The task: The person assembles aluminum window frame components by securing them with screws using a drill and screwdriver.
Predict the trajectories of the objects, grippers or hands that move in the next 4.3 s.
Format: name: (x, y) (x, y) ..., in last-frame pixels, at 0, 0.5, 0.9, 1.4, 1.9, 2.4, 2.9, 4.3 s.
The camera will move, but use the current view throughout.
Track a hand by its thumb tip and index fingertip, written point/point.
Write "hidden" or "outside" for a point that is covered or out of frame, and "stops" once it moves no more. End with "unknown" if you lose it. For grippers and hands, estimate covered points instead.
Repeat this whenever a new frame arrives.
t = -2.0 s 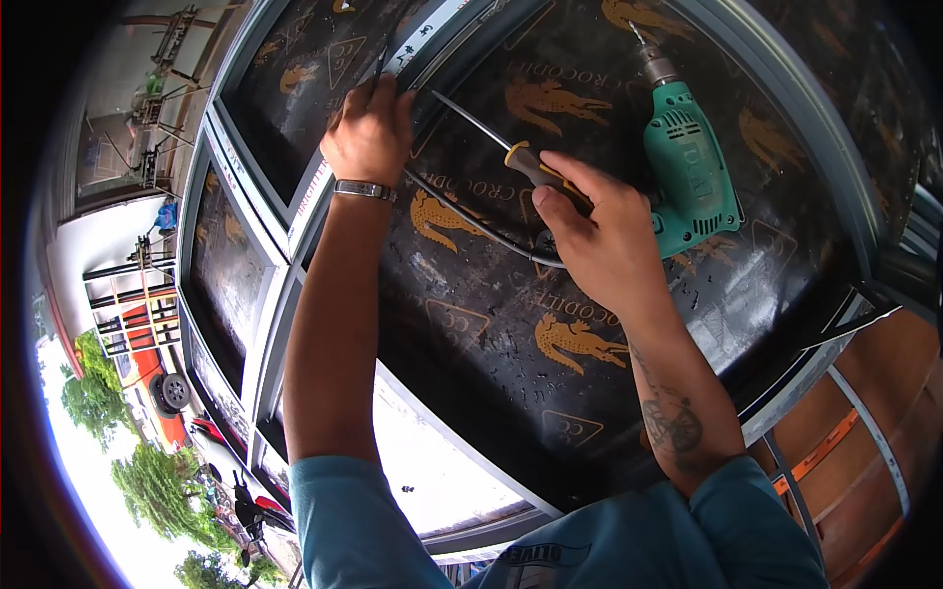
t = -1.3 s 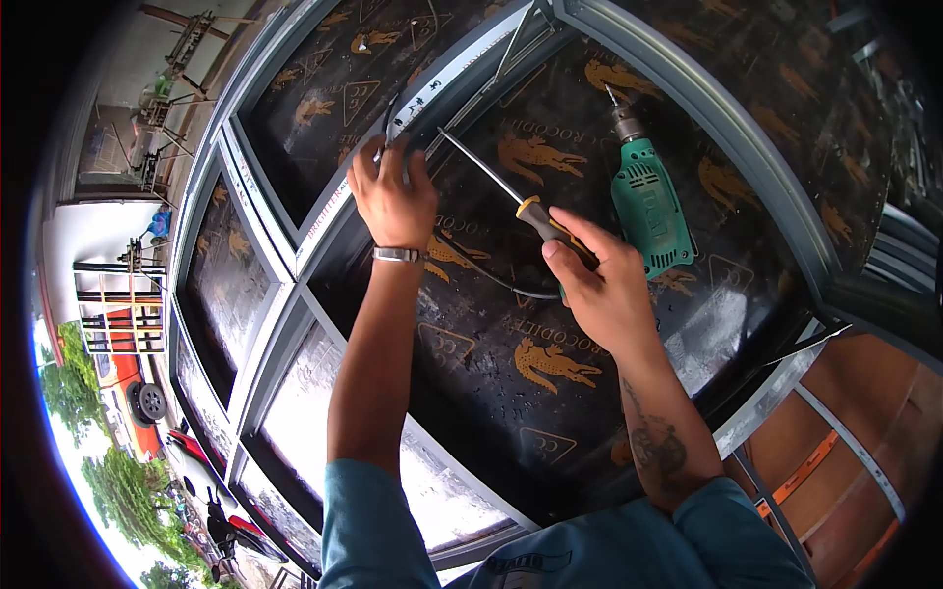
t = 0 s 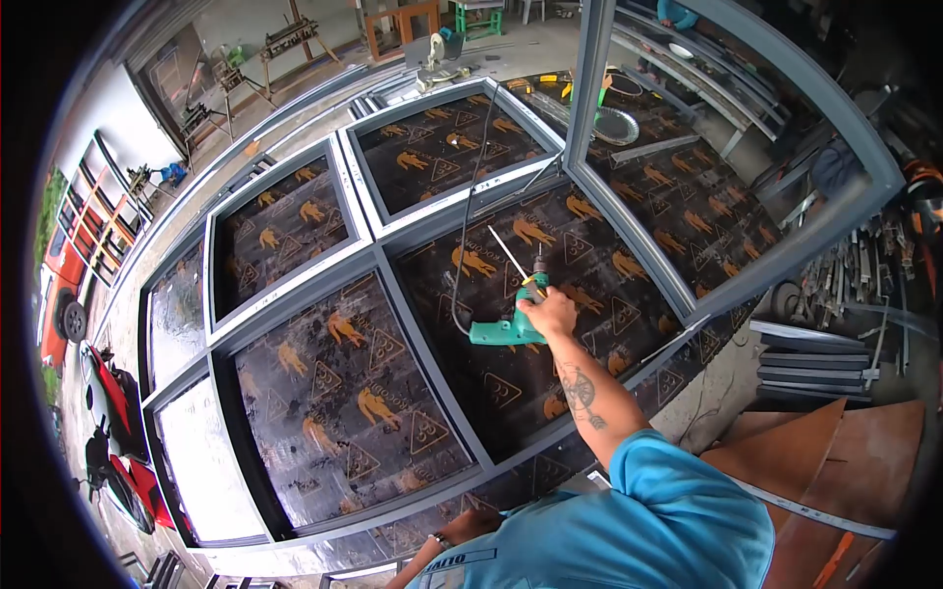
yellow and black screwdriver: (528, 280) (515, 465) (536, 498) (589, 444) (502, 279) (522, 260) (522, 251) (519, 245)
green corded electric drill: (526, 318) (491, 334) (491, 334) (491, 334) (495, 335) stops
left hand: (501, 524)/(504, 522) (489, 525)/(488, 521) (500, 513)/(497, 509) (532, 496)/(535, 485) (491, 302)/(484, 299) (473, 219)/(475, 224) (493, 207)/(494, 214) (478, 207)/(475, 210)
right hand: (520, 303)/(547, 295) (517, 493)/(528, 485) (543, 525)/(550, 514) (583, 473)/(589, 469) (517, 299)/(527, 292) (526, 271)/(533, 261) (526, 258)/(525, 261) (521, 254)/(525, 255)

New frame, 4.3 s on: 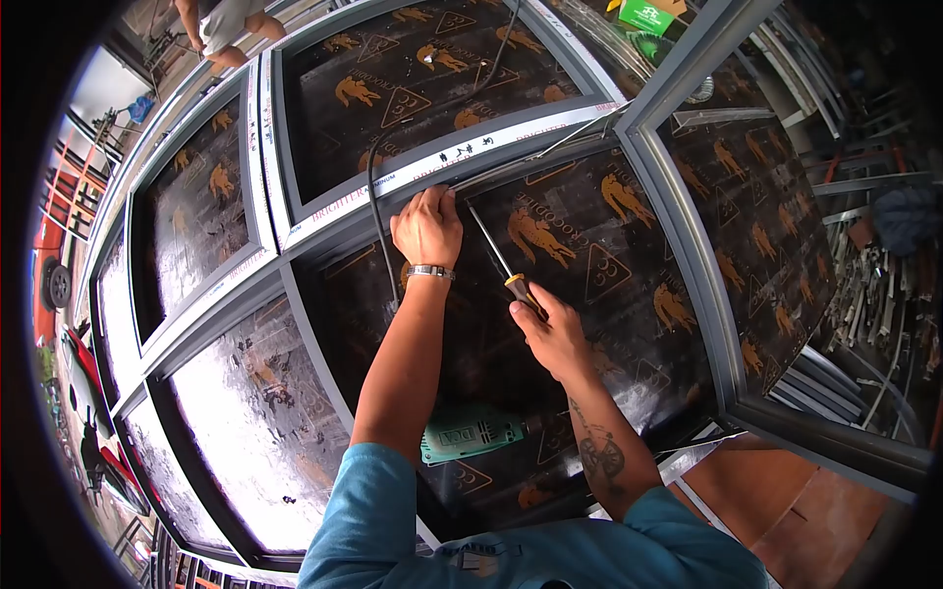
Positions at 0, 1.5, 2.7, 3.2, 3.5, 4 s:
yellow and black screwdriver: (514, 280) (493, 274) (501, 273) (505, 273) (509, 275) (504, 267)
left hand: (448, 191)/(444, 195) (449, 189)/(443, 194) (445, 187)/(438, 156) stops
right hand: (516, 304)/(522, 296) (490, 297)/(495, 294) (504, 307)/(518, 289) (516, 302)/(519, 292) (522, 300)/(529, 286) (530, 290)/(516, 284)

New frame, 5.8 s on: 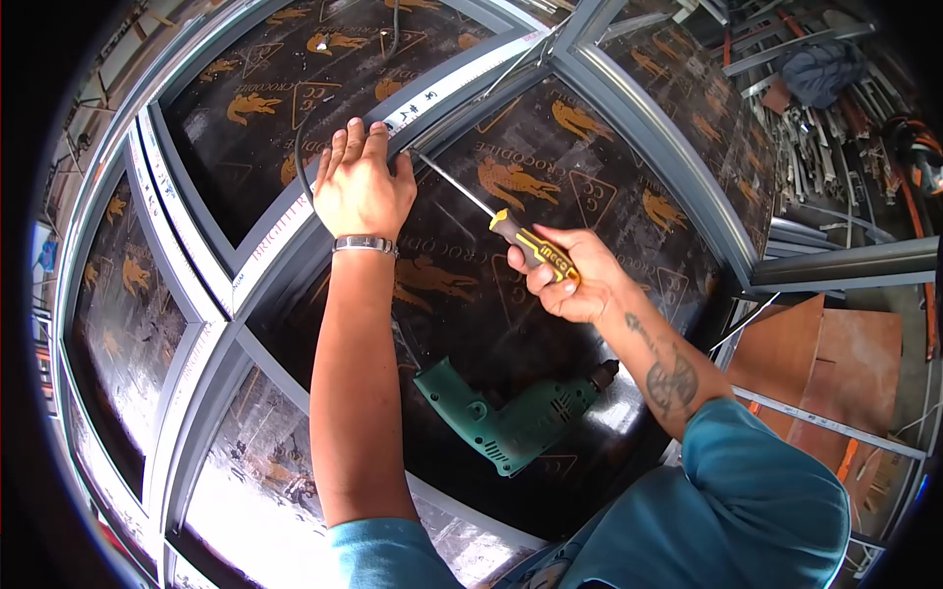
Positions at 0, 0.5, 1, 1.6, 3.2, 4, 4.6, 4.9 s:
yellow and black screwdriver: (500, 221) (503, 212) (486, 219) (474, 221) (446, 215) (464, 213) (470, 212) (473, 214)
right hand: (537, 228)/(511, 233) (530, 231)/(520, 209) (539, 226)/(514, 226) (536, 228)/(519, 221) (535, 226)/(516, 224) (522, 248)/(514, 225) (532, 227)/(523, 213) (541, 207)/(526, 204)

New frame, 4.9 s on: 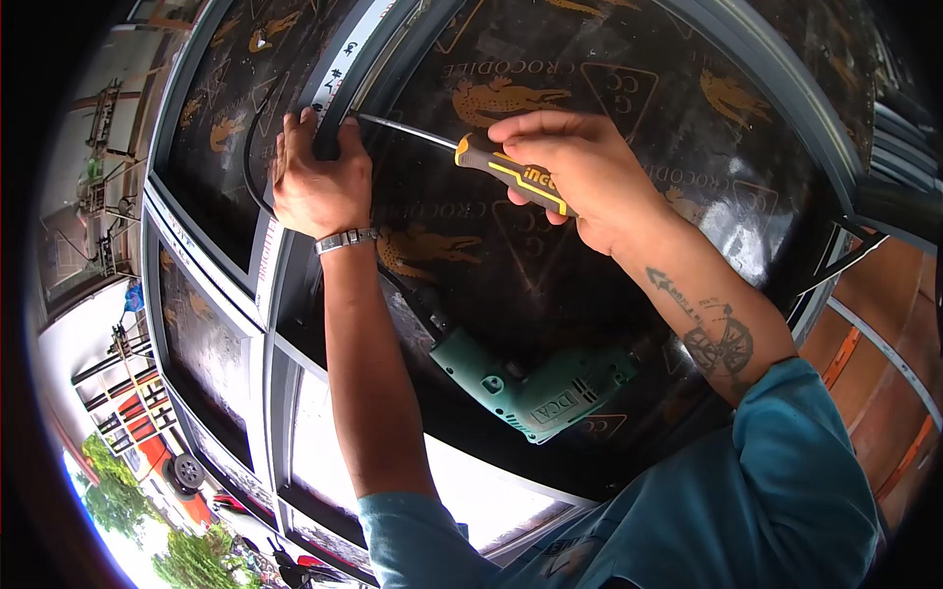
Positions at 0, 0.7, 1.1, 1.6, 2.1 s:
yellow and black screwdriver: (466, 150) (495, 288) (461, 396) (486, 359) (486, 359)
green corded electric drill: (553, 395) (553, 395) (553, 395) (545, 394) outside
left hand: (345, 121)/(308, 112) (314, 154)/(287, 132) (440, 517)/(420, 492) (547, 569)/(537, 555) outside/(608, 562)
right hand: (511, 144)/(493, 143) (548, 370)/(535, 367) (497, 484)/(471, 481) (528, 403)/(479, 407) outside

